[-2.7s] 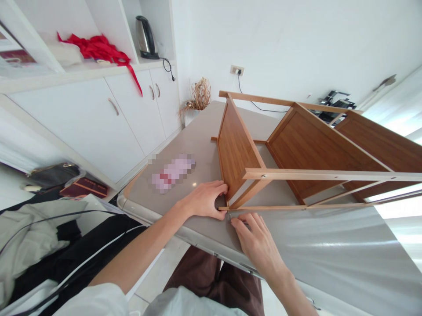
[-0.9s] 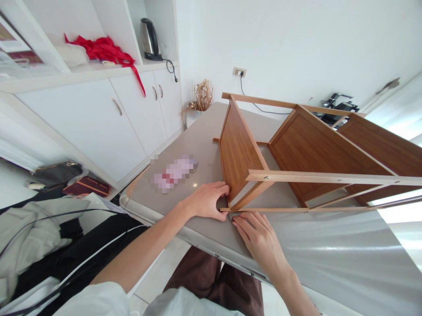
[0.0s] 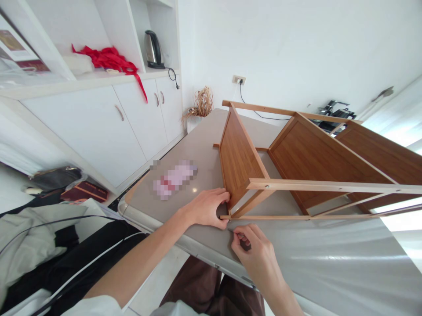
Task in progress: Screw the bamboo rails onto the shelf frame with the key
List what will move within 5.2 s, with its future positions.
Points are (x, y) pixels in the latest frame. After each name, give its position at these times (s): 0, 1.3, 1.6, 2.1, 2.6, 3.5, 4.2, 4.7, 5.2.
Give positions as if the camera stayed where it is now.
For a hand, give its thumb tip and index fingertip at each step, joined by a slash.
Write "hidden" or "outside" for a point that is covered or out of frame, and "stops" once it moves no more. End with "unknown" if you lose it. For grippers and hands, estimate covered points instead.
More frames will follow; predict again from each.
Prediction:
right hand: (239, 234)/(234, 236) (237, 230)/(231, 230) (237, 229)/(232, 230) (239, 229)/(235, 224) (240, 232)/(235, 228) (241, 232)/(237, 232) (239, 233)/(232, 235) (238, 231)/(232, 231) (238, 230)/(232, 230)

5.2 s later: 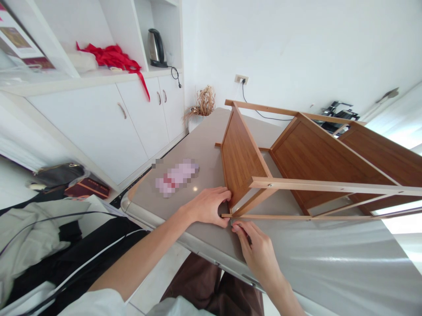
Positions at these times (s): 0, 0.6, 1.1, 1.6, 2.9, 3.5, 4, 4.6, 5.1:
right hand: (239, 229)/(233, 228) (239, 229)/(233, 228) (240, 228)/(233, 227) (245, 228)/(243, 229) (245, 231)/(236, 229) (245, 230)/(236, 227) (241, 229)/(238, 229) stops

